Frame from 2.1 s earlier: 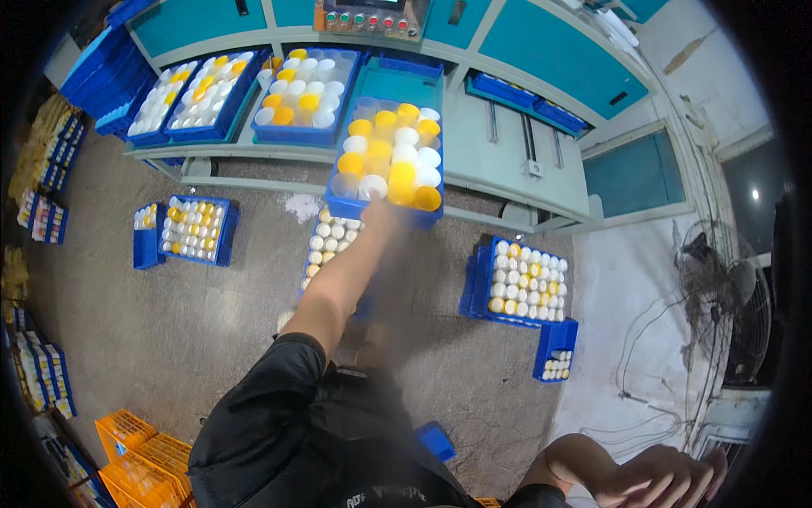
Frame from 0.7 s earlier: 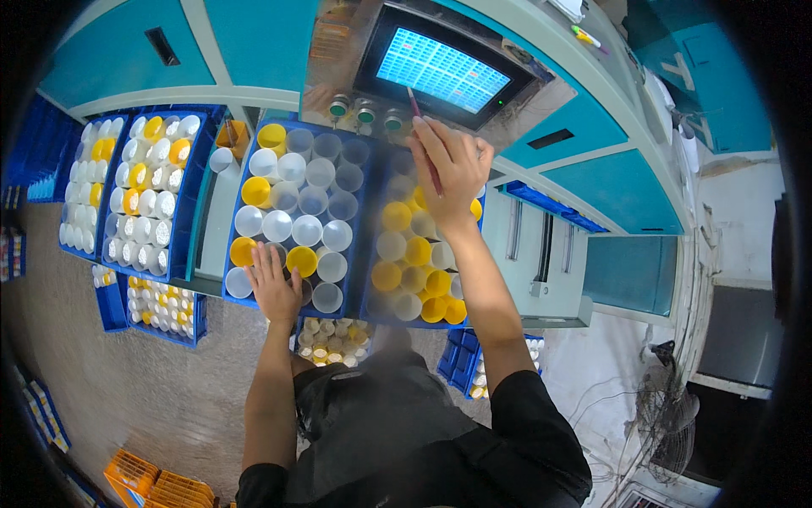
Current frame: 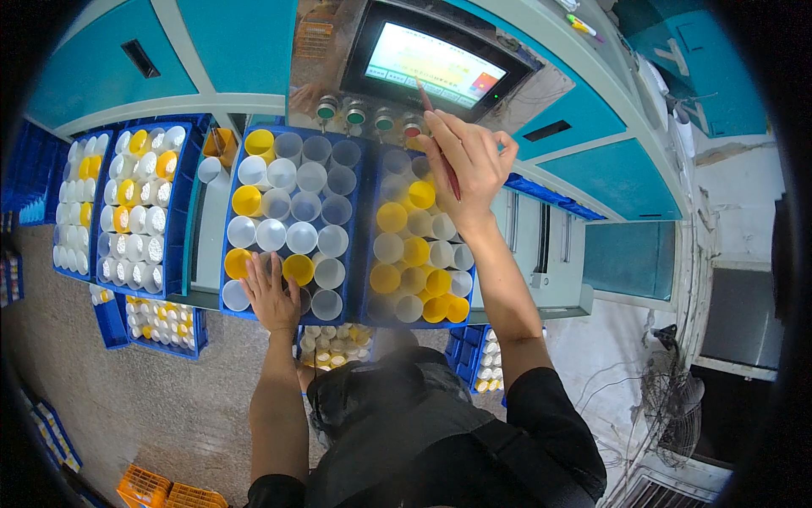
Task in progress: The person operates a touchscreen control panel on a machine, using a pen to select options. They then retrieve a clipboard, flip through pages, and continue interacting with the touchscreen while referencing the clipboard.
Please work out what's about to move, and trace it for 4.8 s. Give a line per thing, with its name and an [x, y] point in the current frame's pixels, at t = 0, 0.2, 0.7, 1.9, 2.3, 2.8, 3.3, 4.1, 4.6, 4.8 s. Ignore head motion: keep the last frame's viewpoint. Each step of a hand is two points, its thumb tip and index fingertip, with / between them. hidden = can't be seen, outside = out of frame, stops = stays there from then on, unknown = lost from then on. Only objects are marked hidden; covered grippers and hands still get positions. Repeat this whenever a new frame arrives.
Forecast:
red pen: [438, 140] [422, 139] [459, 141] [491, 146] [494, 152] [490, 156] [487, 155] [461, 117] [487, 131] [480, 127]
right hand: [422, 138]/[429, 121] [409, 138]/[414, 121] [443, 131]/[453, 113] [487, 130]/[486, 119] [491, 144]/[491, 129] [488, 146]/[487, 133] [485, 147]/[482, 135] [452, 106]/[450, 90] [481, 117]/[480, 102] [475, 113]/[473, 100]

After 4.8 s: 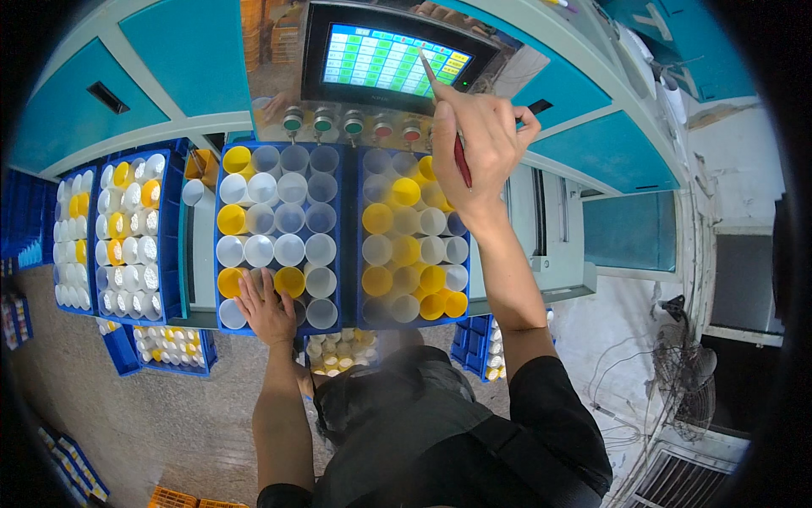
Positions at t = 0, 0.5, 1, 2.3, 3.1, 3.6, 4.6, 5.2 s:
red pen: [448, 119] [431, 123] [450, 150] [480, 146] [481, 144] [460, 138] [463, 148] [459, 148]
left hand: [282, 290]/[264, 266] [282, 291]/[265, 268] [284, 290]/[266, 276] [276, 290]/[263, 283] [277, 291]/[263, 281] [207, 277]/[192, 235] outside outside
right hand: [441, 105]/[437, 92] [423, 113]/[417, 97] [439, 135]/[438, 116] [457, 110]/[458, 105] [461, 107]/[462, 101] [442, 104]/[443, 101] [443, 116]/[446, 113] [438, 118]/[442, 113]

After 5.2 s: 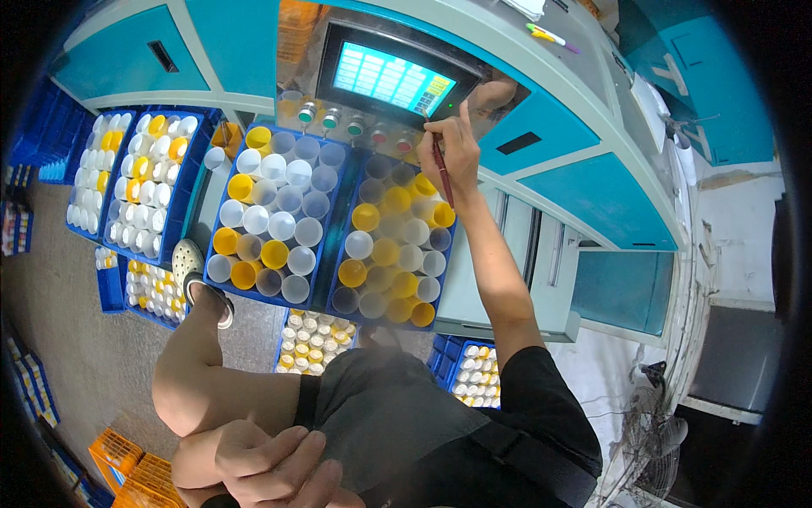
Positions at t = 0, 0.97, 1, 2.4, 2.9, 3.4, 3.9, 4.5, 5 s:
red pen: [440, 163] [416, 121] [417, 124] [442, 162] [431, 151] [429, 150] [437, 163] [472, 67] [475, 38]
left hand: [357, 498]/[319, 479] [313, 369]/[331, 324] [310, 373]/[323, 324] [308, 393]/[315, 332] [356, 498]/[392, 477] outside/[341, 498] outside/[346, 498] [286, 414]/[307, 359] outside
right hand: [428, 134]/[430, 130] [403, 102]/[405, 92] [404, 105]/[407, 95] [431, 137]/[430, 130] [417, 132]/[420, 117] [415, 129]/[415, 115] [427, 138]/[423, 128] [440, 64]/[454, 34] [453, 31]/[466, 12]

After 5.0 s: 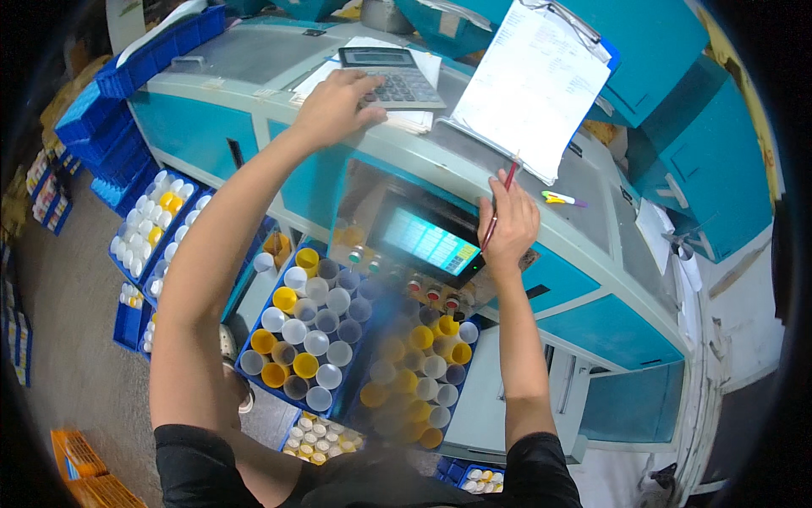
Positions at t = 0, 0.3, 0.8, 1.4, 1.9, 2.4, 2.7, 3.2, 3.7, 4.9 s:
red pen: [500, 206] [498, 208] [497, 209] [491, 206] [462, 254] [336, 434] [329, 369] [391, 420] [384, 423] [373, 411]
grey calculator: [391, 77] [373, 60] [253, 54] stops
ring-bound paper stack with blue and yellow rings: [374, 91] [374, 91] [374, 91] [374, 72] [265, 158] [164, 409] [128, 383] [189, 444] [242, 458] [250, 450]
left hand: [369, 109]/[369, 86] [311, 66]/[329, 49] [267, 66]/[248, 62] [332, 47]/[317, 57] [150, 223]/[146, 196] outside/[181, 507] outside/[152, 480] [76, 465]/[80, 412] [74, 419]/[61, 378] [106, 411]/[115, 391]
right hand: [483, 198]/[495, 181] [484, 200]/[492, 184] [479, 205]/[491, 185] [476, 202]/[487, 183] [442, 235]/[448, 198] [287, 449]/[273, 409] [271, 400]/[277, 327] [340, 435]/[320, 404] [343, 434]/[332, 414] [343, 423]/[359, 419]

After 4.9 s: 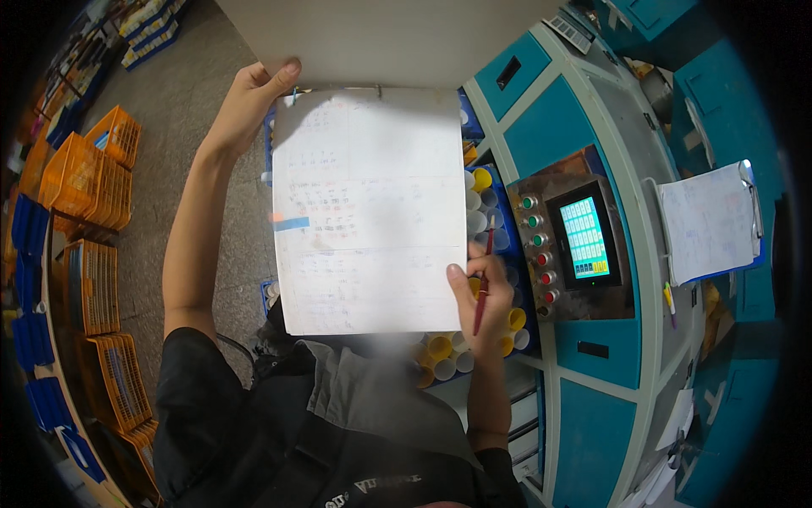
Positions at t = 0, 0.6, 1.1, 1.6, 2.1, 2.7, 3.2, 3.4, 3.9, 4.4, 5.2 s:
red pen: [485, 279] [471, 272] [464, 284] [466, 285] [491, 300] [511, 292] [561, 364] [576, 389] [635, 322] [669, 270] [587, 291]
ring-bound paper stack with blue and yellow rings: [370, 210] [358, 228] [346, 216] [351, 217] [440, 188] [469, 190] [627, 111] stops
left hand: [297, 68]/[306, 77] [285, 111]/[297, 101] [275, 134]/[286, 114] [268, 182]/[287, 185] [289, 150]/[304, 157] [394, 121]/[396, 109] [558, 57]/[542, 74] [558, 102]/[545, 107] [419, 244]/[429, 233] [442, 277]/[459, 255] [168, 309]/[169, 316]
right hand: [455, 267]/[466, 277] [440, 266]/[451, 232] [430, 273]/[430, 250] [431, 271]/[433, 250] [465, 268]/[471, 251] [509, 275]/[511, 259] [542, 358]/[540, 345] [592, 368]/[592, 355] [672, 263]/[684, 262] [667, 255]/[671, 257] [581, 271]/[594, 261]

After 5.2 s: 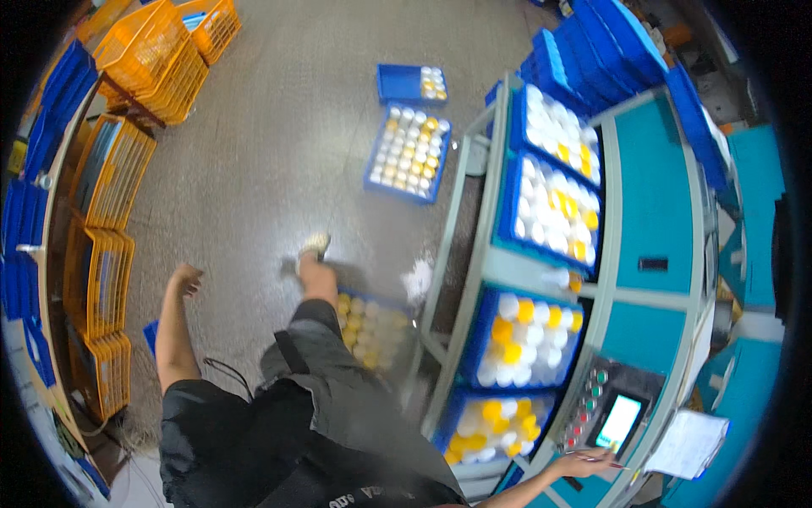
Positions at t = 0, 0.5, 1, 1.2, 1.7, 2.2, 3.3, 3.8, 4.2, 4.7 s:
red pen: [601, 461] hidden hidden hidden hidden hidden hidden outside outside outside
left hand: [201, 270]/[197, 275] [297, 191]/[294, 190] [253, 79]/[252, 86] [222, 83]/[218, 90] outside outside outside outside outside outside
right hand: [606, 449]/[616, 444] [445, 251]/[449, 250] [406, 130]/[410, 139] [377, 13]/[381, 18] outside/[398, 5] outside outside outside outside outside

